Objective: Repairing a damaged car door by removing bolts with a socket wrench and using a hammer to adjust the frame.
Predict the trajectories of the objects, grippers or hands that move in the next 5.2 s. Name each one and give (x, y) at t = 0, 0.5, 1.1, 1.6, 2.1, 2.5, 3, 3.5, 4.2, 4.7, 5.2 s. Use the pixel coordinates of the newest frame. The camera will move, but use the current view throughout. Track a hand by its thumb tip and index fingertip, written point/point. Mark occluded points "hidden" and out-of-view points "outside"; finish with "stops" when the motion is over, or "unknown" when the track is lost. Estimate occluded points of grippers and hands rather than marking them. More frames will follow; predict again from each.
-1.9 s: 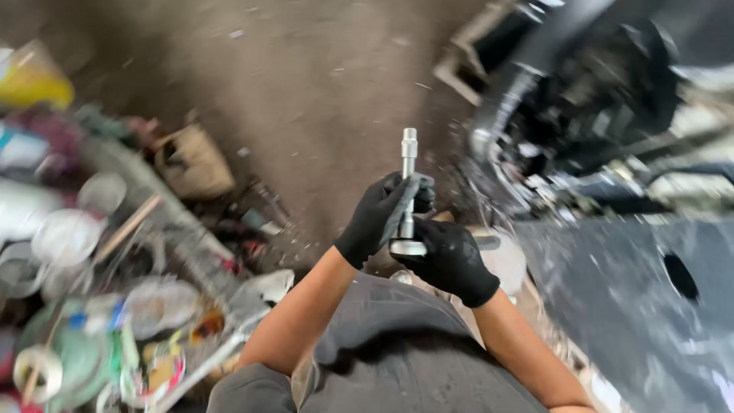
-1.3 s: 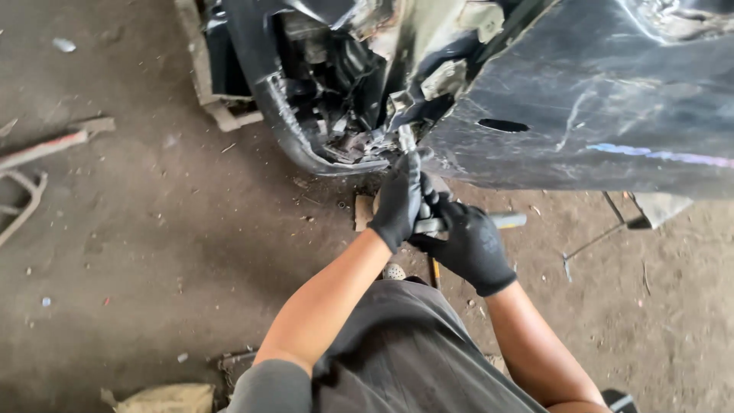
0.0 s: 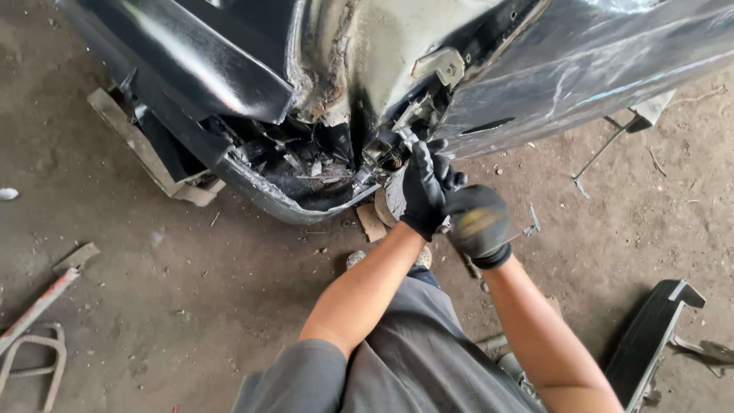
ratchet socket wrench with extension and grey-yellow handle: (459, 216) (465, 205) (461, 205) (455, 216) (462, 203) (447, 213) (460, 200) (455, 206) (455, 207) (454, 202) (458, 202)
left hand: (416, 143)/(444, 144) (426, 133)/(449, 147) (423, 136)/(442, 153) (427, 134)/(443, 152) (424, 134)/(439, 149) (422, 134)/(440, 150) (428, 129)/(442, 148) (427, 128)/(439, 145) (429, 136)/(442, 152) (427, 138)/(437, 155) (432, 133)/(441, 151)
right hand: (445, 224)/(441, 217) (521, 159)/(500, 162) (524, 173)/(497, 167) (514, 165)/(491, 165) (523, 158)/(503, 153) (492, 191)/(475, 177) (522, 166)/(494, 160) (507, 162)/(491, 160) (504, 188)/(485, 169) (509, 173)/(482, 162) (505, 155)/(483, 155)

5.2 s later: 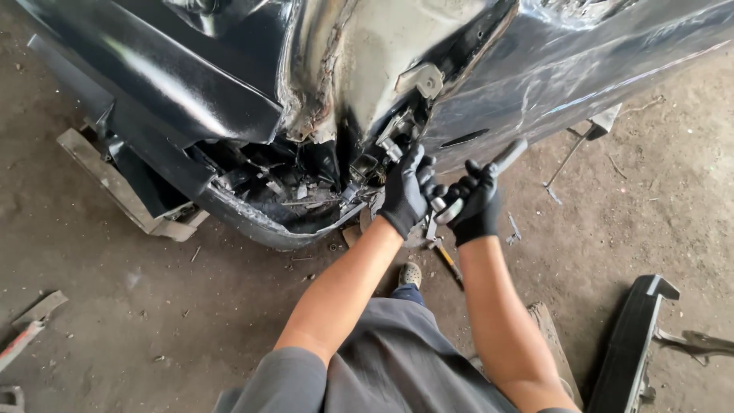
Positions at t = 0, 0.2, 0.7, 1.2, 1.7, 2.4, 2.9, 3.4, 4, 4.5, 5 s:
left hand: (421, 147)/(430, 163) (421, 150)/(429, 165) (421, 149)/(429, 161) (419, 143)/(429, 158) (415, 146)/(420, 148) (417, 147)/(420, 164) (419, 159)/(439, 168) (415, 153)/(434, 168) (416, 157)/(428, 166) (424, 157)/(430, 169) (421, 163)/(429, 174)
right hand: (489, 163)/(469, 164) (494, 184)/(477, 174) (500, 185)/(480, 177) (501, 172)/(475, 163) (489, 166)/(470, 166) (488, 177)/(475, 169) (500, 166)/(483, 155) (505, 171)/(484, 163) (507, 163)/(477, 156) (482, 159)/(464, 167) (489, 172)/(468, 183)

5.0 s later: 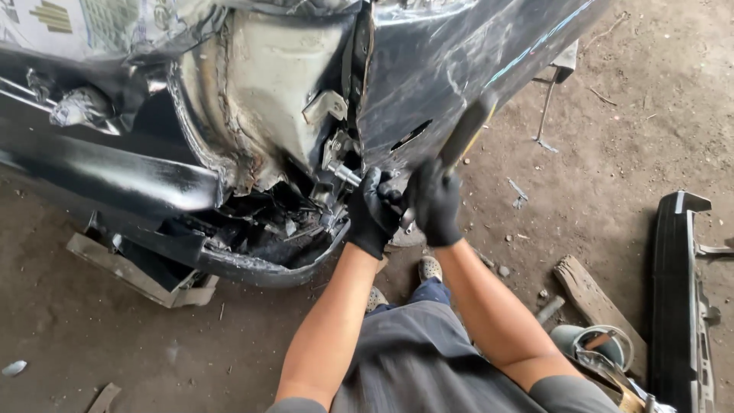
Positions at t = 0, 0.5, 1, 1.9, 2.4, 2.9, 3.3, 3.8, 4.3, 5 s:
ratchet socket wrench with extension and grey-yellow handle: (412, 211) (391, 217) (410, 209) (418, 200) (410, 212) (412, 209) (417, 204) (417, 198) (414, 207) (424, 194)
left hand: (376, 168)/(386, 176) (377, 166)/(380, 181) (372, 165)/(386, 171) (375, 161)/(390, 167) (374, 162)/(388, 167) (374, 163)/(388, 168) (373, 159)/(387, 166) (376, 162)/(391, 166) (376, 162)/(392, 167) (381, 178)/(410, 179)
right hand: (433, 160)/(419, 176) (419, 181)/(409, 187) (419, 174)/(412, 179) (434, 133)/(423, 130) (424, 185)/(421, 149) (445, 162)/(435, 162) (447, 133)/(423, 140) (464, 120)/(435, 126) (454, 147)/(429, 147) (435, 201)/(449, 173)

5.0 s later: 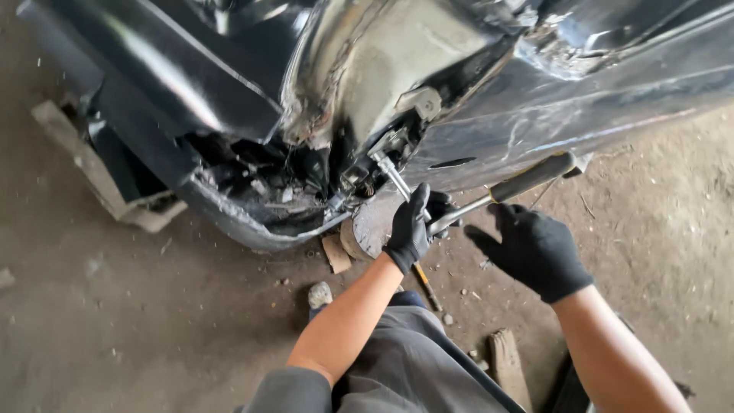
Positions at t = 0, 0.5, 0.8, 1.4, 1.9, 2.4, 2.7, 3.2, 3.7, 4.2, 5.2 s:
ratchet socket wrench with extension and grey-yellow handle: (452, 217) (441, 216) (442, 218) (440, 215) (439, 221) (444, 218) (435, 215) (445, 227) (450, 215) (452, 209) (426, 165)
left hand: (421, 186)/(444, 199) (416, 205)/(435, 199) (412, 213)/(418, 200) (418, 201)/(422, 197) (402, 209)/(420, 194) (412, 206)/(430, 197) (416, 199)/(427, 201) (438, 214)/(441, 204) (439, 198)/(448, 190) (427, 195)/(443, 185) (426, 159)/(428, 163)
right hand: (473, 226)/(493, 207) (472, 221)/(469, 217) (476, 223)/(470, 219) (463, 230)/(458, 216) (463, 231)/(459, 210) (460, 225)/(458, 210) (453, 226)/(451, 212) (468, 242)/(460, 228) (488, 227)/(483, 213) (488, 229)/(477, 201) (470, 223)/(465, 185)

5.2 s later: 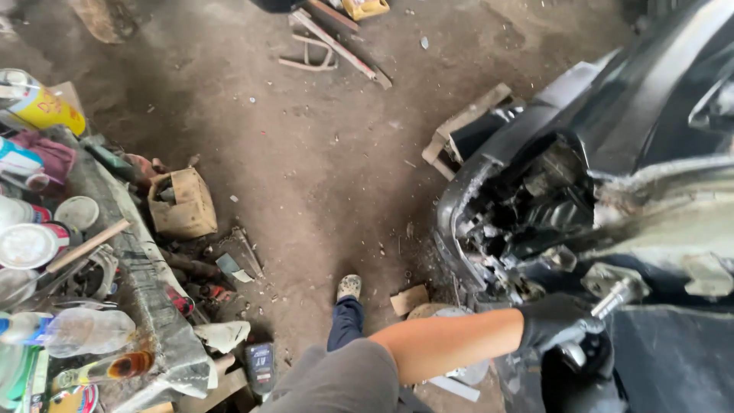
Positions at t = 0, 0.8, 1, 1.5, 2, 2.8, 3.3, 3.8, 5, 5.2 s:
ratchet socket wrench with extension and grey-yellow handle: (578, 342) (563, 338) (566, 341) (574, 350) (574, 350) (574, 350) (565, 348) (556, 344) (556, 339) (556, 338)
left hand: (599, 324)/(593, 330) (481, 293)/(489, 283) (410, 292)/(412, 279) (400, 330)/(364, 272) (455, 302)/(455, 265) (554, 362)/(573, 306) (598, 338)/(592, 326) (610, 325)/(605, 331) (616, 318)/(611, 326) (612, 317)/(606, 325)
right hand: (538, 381)/(588, 366) (510, 341)/(560, 322) (446, 330)/(475, 288) (436, 347)/(412, 279) (512, 274)/(472, 227) (657, 279)/(639, 236) (544, 343)/(599, 339) (534, 315)/(550, 316) (532, 315)/(537, 318) (550, 324)/(569, 332)

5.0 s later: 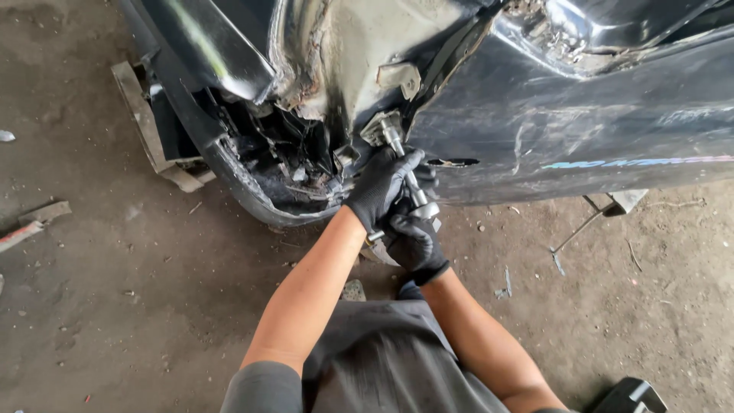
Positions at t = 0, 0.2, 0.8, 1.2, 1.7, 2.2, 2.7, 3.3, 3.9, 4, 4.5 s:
left hand: (418, 154)/(423, 157) (416, 155)/(421, 160) (419, 147)/(422, 155) (415, 143)/(421, 149) (415, 147)/(418, 151) (415, 142)/(417, 145) stops
right hand: (398, 221)/(400, 214) (410, 211)/(420, 199) (410, 211)/(419, 192) (393, 215)/(398, 196) (394, 229)/(396, 225) (402, 221)/(400, 212) (404, 213)/(408, 204) (398, 216)/(405, 205) (401, 220)/(403, 213) (394, 227)/(395, 219) (385, 226)/(392, 219)

